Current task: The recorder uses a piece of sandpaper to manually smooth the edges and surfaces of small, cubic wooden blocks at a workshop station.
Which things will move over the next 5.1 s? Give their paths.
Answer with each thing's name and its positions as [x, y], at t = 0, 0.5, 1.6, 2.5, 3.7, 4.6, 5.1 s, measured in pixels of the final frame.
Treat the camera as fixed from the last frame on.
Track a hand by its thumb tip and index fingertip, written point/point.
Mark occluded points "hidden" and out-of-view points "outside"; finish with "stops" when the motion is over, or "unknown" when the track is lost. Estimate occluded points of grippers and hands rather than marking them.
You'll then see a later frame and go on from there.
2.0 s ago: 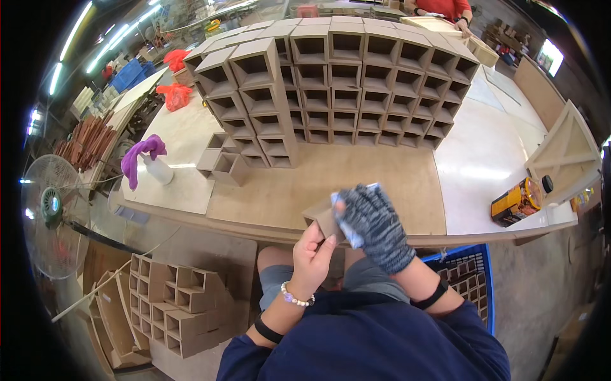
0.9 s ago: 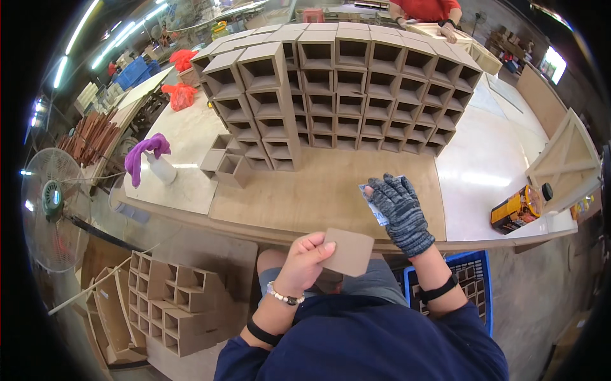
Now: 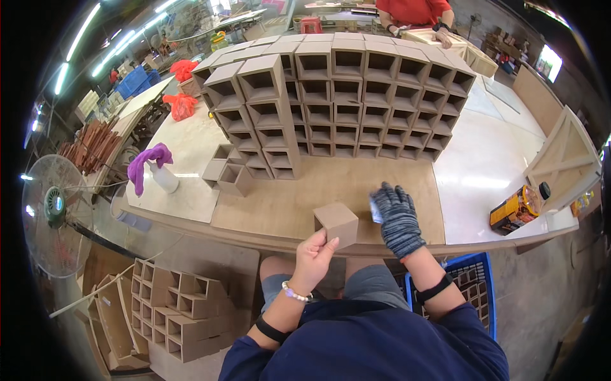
small open wooden cube box: [336, 225] [329, 230] [332, 228] [324, 229] [317, 227] [318, 244] [321, 251]
sandpaper sheet with blue printed back: [379, 207] [380, 199] [358, 223] [353, 229] [338, 234] [349, 243] [346, 236]
left hand: [335, 240]/[339, 231] [334, 238]/[333, 224] [343, 249]/[340, 245] [341, 250]/[339, 241] [323, 245]/[319, 225] [306, 234]/[320, 232] [307, 235]/[320, 237]
right hand: [377, 218]/[372, 192] [383, 211]/[381, 181] [354, 221]/[350, 207] [349, 232]/[339, 214] [342, 234]/[335, 206] [345, 267]/[330, 249] [345, 260]/[329, 245]

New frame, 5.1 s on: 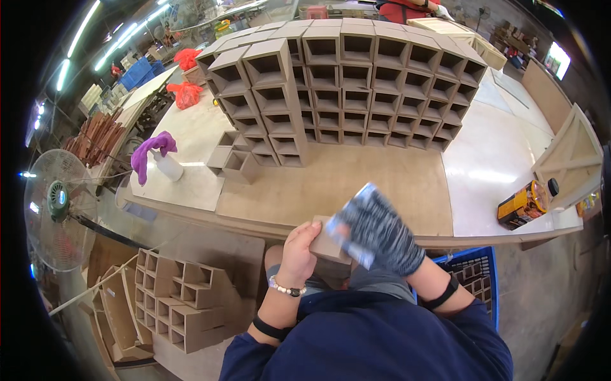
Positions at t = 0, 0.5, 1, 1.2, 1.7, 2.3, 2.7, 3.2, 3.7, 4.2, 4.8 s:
small open wooden cube box: [328, 240] [333, 235] [324, 217] [325, 215] [327, 225] [329, 237] [317, 241] [199, 269] [205, 276] [198, 279] [198, 279]
sandpaper sheet with blue printed back: [355, 225] [402, 186] [378, 210] [377, 211] [372, 212] [354, 219] [348, 220] [378, 193] [382, 205] [391, 206] [390, 209]
left hand: [314, 223]/[328, 225] [328, 232]/[334, 223] [342, 235]/[331, 242] [339, 233]/[331, 238] [322, 240]/[323, 224] [315, 254]/[319, 234] [303, 253]/[311, 228] [214, 274]/[209, 275] [209, 279]/[208, 275] [219, 267]/[210, 261] [243, 262]/[235, 257]
right hand: [353, 250]/[337, 234] [400, 198]/[401, 169] [357, 223]/[349, 195] [360, 222]/[355, 196] [365, 218]/[354, 195] [353, 224]/[343, 205] [351, 221]/[337, 206] [401, 209]/[379, 186] [404, 218]/[383, 198] [408, 220]/[390, 201] [390, 219]/[392, 200]

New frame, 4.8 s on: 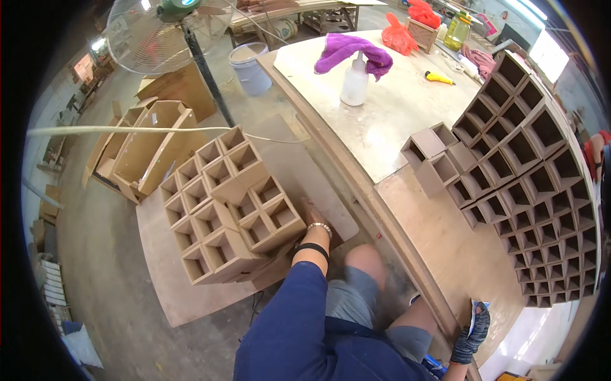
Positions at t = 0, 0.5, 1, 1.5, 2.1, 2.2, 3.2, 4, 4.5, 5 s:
sandpaper sheet with blue printed back: [476, 315] [475, 323] [470, 324] [515, 297] [495, 288] stops
stack of open wooden boxes: [229, 208] [229, 208] [229, 208] [229, 208] [229, 208] [229, 208] [229, 208] [230, 220] [234, 231] [233, 220]
left hand: [313, 215]/[310, 204] [297, 229]/[294, 216] [298, 228]/[290, 214] [342, 264]/[338, 253] [238, 275]/[241, 272] [233, 273]/[239, 271] unknown
right hand: [469, 321]/[480, 308] [470, 325]/[479, 313] [470, 329]/[478, 314] [504, 306]/[518, 295] [454, 295]/[467, 267] [415, 295]/[424, 269] [312, 203]/[313, 201] [287, 190]/[280, 207] [287, 198]/[282, 207] [277, 180]/[273, 186]

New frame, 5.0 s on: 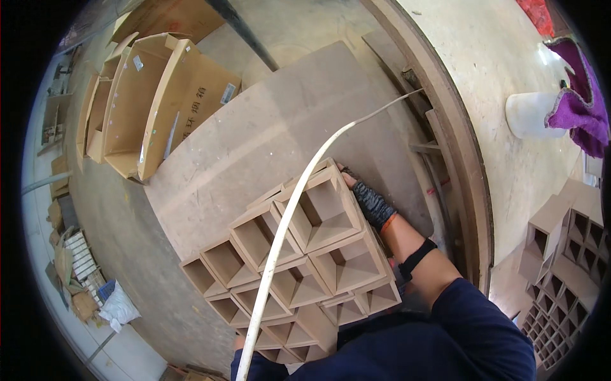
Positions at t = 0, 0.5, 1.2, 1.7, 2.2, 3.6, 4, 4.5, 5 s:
stack of open wooden boxes: [296, 265] [290, 265] [284, 264] [280, 264] [262, 261] [269, 265] stops
long thin pale strip: [289, 211] [289, 211] [289, 211] [289, 211] [289, 211] [289, 211] [310, 313] [35, 203] [127, 335]
right hand: [344, 171]/[331, 166] [328, 180]/[323, 173] [369, 191]/[369, 180] [358, 228]/[354, 213] [336, 233]/[334, 218] [368, 203]/[385, 176] [358, 229]/[356, 188] [452, 217]/[448, 192] [468, 225]/[463, 202]

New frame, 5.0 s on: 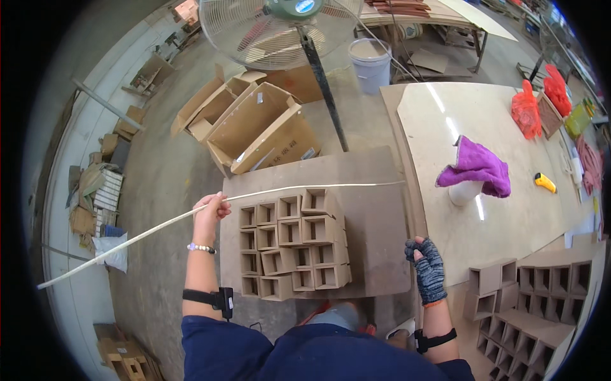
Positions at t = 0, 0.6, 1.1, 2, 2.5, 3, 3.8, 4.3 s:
small open wooden cube box: [480, 305] [480, 305] [480, 305] [480, 305] [480, 305] [480, 305] [485, 284] [435, 359]
long thin pale strip: [210, 206] [253, 265] stops
left hand: [219, 192]/[224, 196] [285, 221]/[284, 217] [318, 207]/[313, 197] [352, 363]/[371, 350] outside outside [473, 295]/[477, 287] [434, 356]/[443, 348]
right hand: [416, 253]/[416, 239] [415, 325]/[419, 310] outside outside outside outside [447, 375]/[465, 372] outside/[438, 380]

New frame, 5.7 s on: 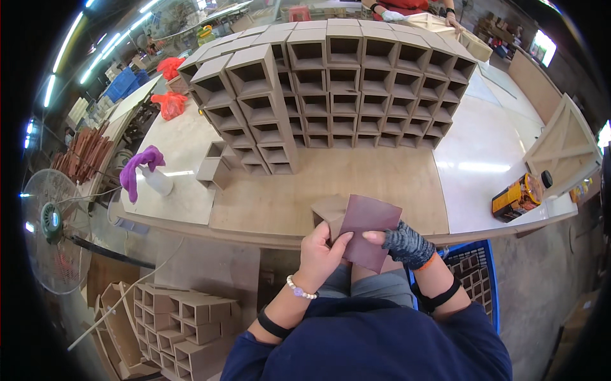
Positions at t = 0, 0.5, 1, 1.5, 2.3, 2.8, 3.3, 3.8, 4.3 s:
sandpaper sheet with blue printed back: [368, 231] [348, 232] [364, 218] [356, 216] [369, 204] [349, 221] [371, 205] [334, 217] [362, 204]
small open wooden cube box: [330, 213] [327, 213] [334, 217] [328, 217] [331, 219] [320, 220] [331, 221] [331, 213] [343, 212]
left hand: [346, 230]/[341, 227] [344, 238]/[341, 229] [350, 240]/[344, 241] [341, 244]/[340, 230] [336, 237]/[336, 222] [339, 241]/[337, 222] [341, 236]/[340, 213] [352, 223]/[345, 214] [360, 223]/[353, 213]
right hand: [369, 231]/[359, 218] [345, 232]/[337, 208] [347, 226]/[340, 207] [354, 222]/[344, 203] [358, 211]/[352, 192] [348, 227]/[336, 208] [377, 203]/[371, 189] [362, 208]/[350, 191] [372, 199]/[367, 181]

